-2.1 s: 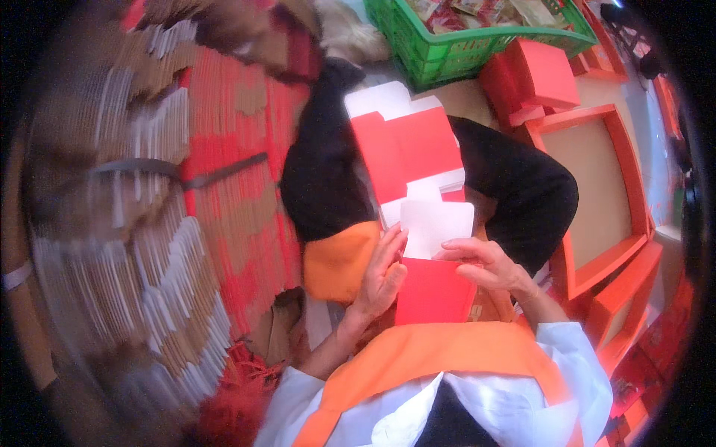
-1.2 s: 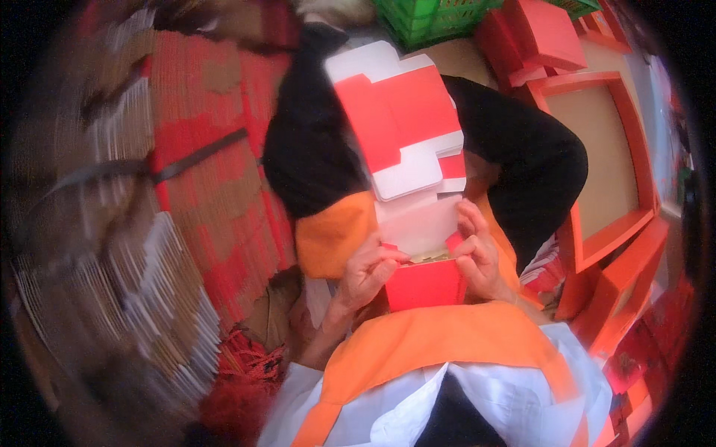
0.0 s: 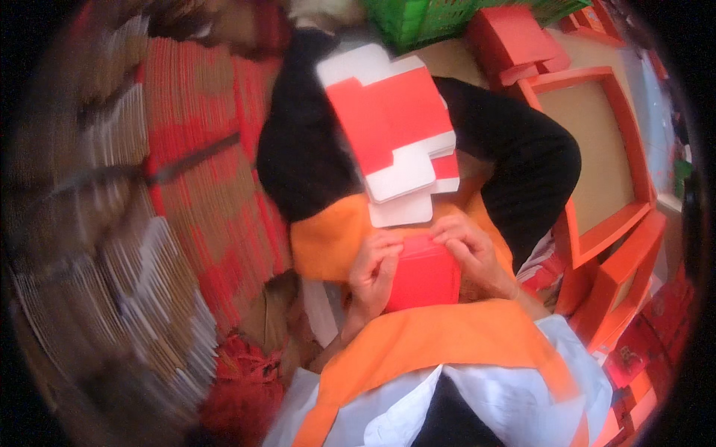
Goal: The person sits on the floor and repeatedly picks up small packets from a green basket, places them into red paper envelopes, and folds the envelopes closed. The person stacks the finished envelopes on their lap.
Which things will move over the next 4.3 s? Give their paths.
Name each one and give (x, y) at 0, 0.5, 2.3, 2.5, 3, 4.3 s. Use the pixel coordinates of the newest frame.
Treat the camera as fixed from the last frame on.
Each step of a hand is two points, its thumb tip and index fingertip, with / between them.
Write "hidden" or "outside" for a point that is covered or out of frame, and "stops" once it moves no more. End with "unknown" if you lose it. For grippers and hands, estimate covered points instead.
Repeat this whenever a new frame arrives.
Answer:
red paper box: (423, 274) (438, 278) (531, 27) (531, 27) (531, 27) hidden
red paper box: (389, 117) (389, 117) (403, 149) (402, 148) (415, 246) (432, 268)
left hand: (396, 256)/(398, 251) (400, 258)/(403, 249) (401, 174)/(384, 165) (385, 185)/(384, 176) (403, 260)/(383, 223) (405, 243)/(404, 232)
right hand: (446, 244)/(440, 243) (448, 269)/(444, 260) (424, 196)/(414, 185) (418, 220)/(407, 224) (446, 219)/(440, 185) (454, 226)/(450, 226)

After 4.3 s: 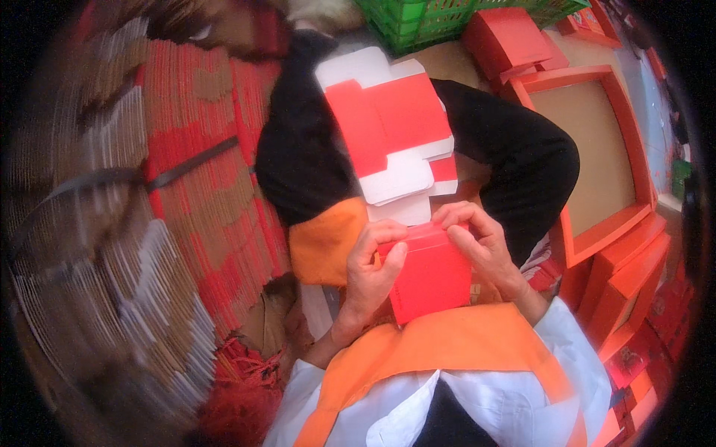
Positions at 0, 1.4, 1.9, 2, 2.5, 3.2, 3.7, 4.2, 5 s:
red paper box: (428, 274) (350, 161) (338, 146) (334, 147) (364, 157) (418, 196) (422, 269) (424, 269) (429, 274)
gold and red snack packet: hidden hidden outside outside (393, 85) (401, 149) (407, 247) hidden hidden
left hand: (402, 248)/(401, 237) (299, 178)/(293, 165) (292, 168)/(287, 158) (291, 166)/(290, 156) (313, 172)/(321, 151) (385, 216)/(369, 193) (379, 230)/(399, 221) (392, 254)/(394, 245) (398, 253)/(401, 241)
right hand: (452, 231)/(447, 231) outside outside outside (440, 164)/(400, 127) (450, 189)/(444, 148) (448, 248)/(451, 241) (453, 243)/(458, 237) (453, 240)/(443, 234)

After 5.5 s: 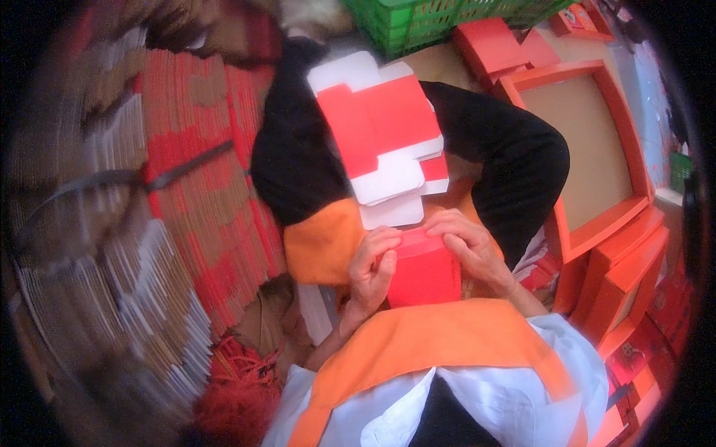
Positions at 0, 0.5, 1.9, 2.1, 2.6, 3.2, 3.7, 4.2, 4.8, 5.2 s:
red paper box: (424, 269) (425, 271) (505, 48) (494, 47) stops
red paper box: (378, 123) (378, 123) (385, 120) (385, 123) (388, 116) (397, 141) (383, 161) (421, 265) (425, 255) (421, 248)
left hand: (391, 253)/(396, 242) (398, 255)/(399, 249) (359, 144)/(339, 136) (346, 147)/(336, 147) (361, 187)/(358, 176) (371, 186)/(371, 171) (354, 187)/(345, 175) (351, 280)/(359, 281) (395, 253)/(394, 248) (395, 222)/(395, 210)
right hand: (446, 237)/(434, 235) (445, 242)/(433, 239) (545, 63)/(537, 58) (553, 64)/(552, 54) (434, 154)/(421, 151) (416, 189)/(408, 169) (439, 251)/(424, 243) (428, 237)/(417, 225) (436, 208)/(434, 199) (438, 211)/(432, 209)

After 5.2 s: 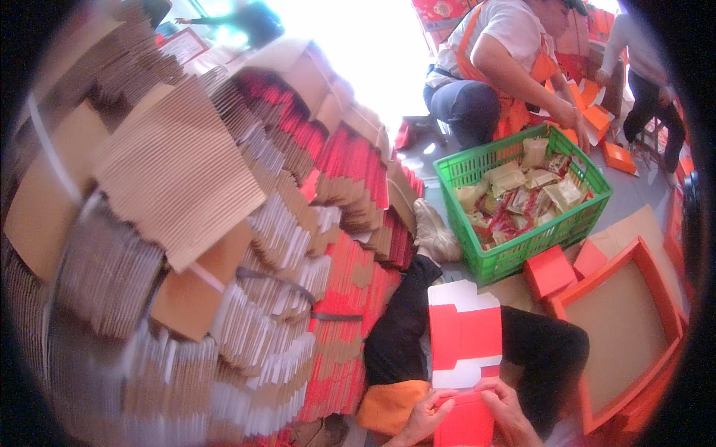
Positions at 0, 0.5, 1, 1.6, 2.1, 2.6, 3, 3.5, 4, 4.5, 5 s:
red paper box: (463, 419) (463, 423) (456, 429) (459, 370) (425, 351) (425, 328) (455, 338) (453, 361) (456, 428) stops
gold and red snack packet: hidden hidden hidden hidden (552, 195) (506, 247) (484, 305) (467, 333) (458, 414) (456, 413) (456, 422)
left hand: (451, 402)/(453, 393) (450, 409)/(451, 403) (460, 421)/(457, 402) (439, 370)/(431, 338) (399, 357)/(389, 346) (399, 341)/(383, 334) (425, 354)/(406, 340) (436, 383)/(427, 374) (432, 401)/(438, 391) (439, 395)/(449, 393) (436, 421)/(442, 415)
right hand: (483, 395)/(479, 393) (484, 397)/(476, 396) (476, 415)/(469, 410) (517, 291)/(511, 282) (551, 209)/(554, 181) (522, 239)/(514, 221) (479, 312)/(473, 298) (473, 369)/(479, 339) (484, 415)/(479, 394) (487, 413)/(482, 413) (477, 420)/(477, 419)

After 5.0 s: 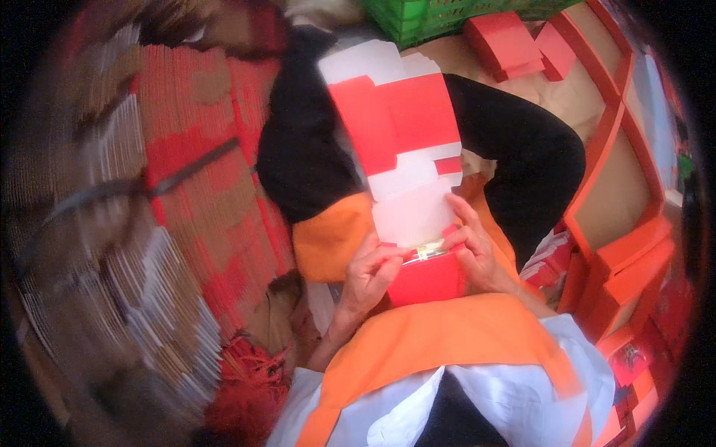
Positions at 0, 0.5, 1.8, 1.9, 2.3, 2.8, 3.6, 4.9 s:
red paper box: (426, 276) (426, 269) (427, 275) (429, 273) (525, 79) (532, 41) stops
red paper box: (394, 116) (394, 116) (394, 116) (394, 116) (394, 116) (391, 116) (403, 123) (423, 256)
left hand: (399, 258)/(403, 245) (406, 255)/(393, 241) (395, 254)/(397, 253) (395, 253)/(400, 252) (368, 168)/(344, 148) (374, 139)/(341, 123) (369, 170)/(368, 169) (407, 263)/(389, 228)
right hand: (452, 246)/(451, 245) (446, 242)/(446, 227) (445, 257)/(428, 241) (446, 257)/(429, 243) (579, 88)/(557, 71) (530, 100)/(526, 74) (461, 158)/(440, 155) (452, 235)/(446, 211)

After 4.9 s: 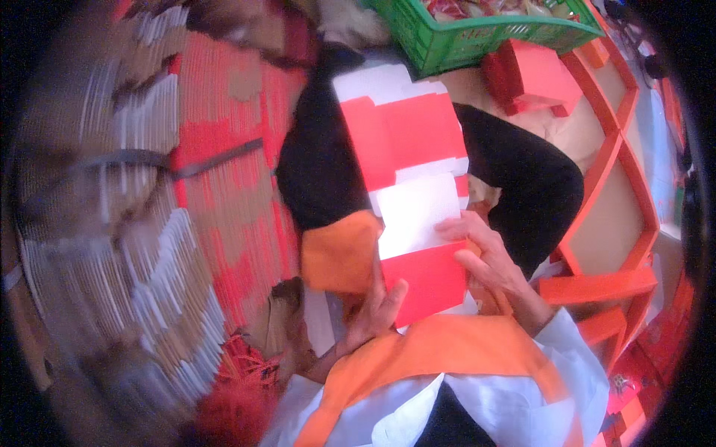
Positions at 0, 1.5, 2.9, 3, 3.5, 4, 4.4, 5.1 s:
red paper box: (423, 274) (434, 283) (375, 177) (377, 173) (402, 180) (393, 184) (419, 213) (435, 291)
gold and red snack packet: hidden hidden outside outside (484, 108) (436, 153) (435, 177) (435, 272)
left hand: (407, 281)/(392, 247) (405, 261)/(402, 262) (331, 187)/(325, 175) (331, 184)/(328, 173) (357, 189)/(351, 173) (348, 197)/(345, 184) (380, 233)/(368, 224) (415, 281)/(412, 266)
right hand: (452, 255)/(448, 232) (456, 249)/(452, 250) outside outside (526, 109)/(517, 99) (460, 196)/(459, 158) (450, 218)/(459, 174) (461, 267)/(468, 269)

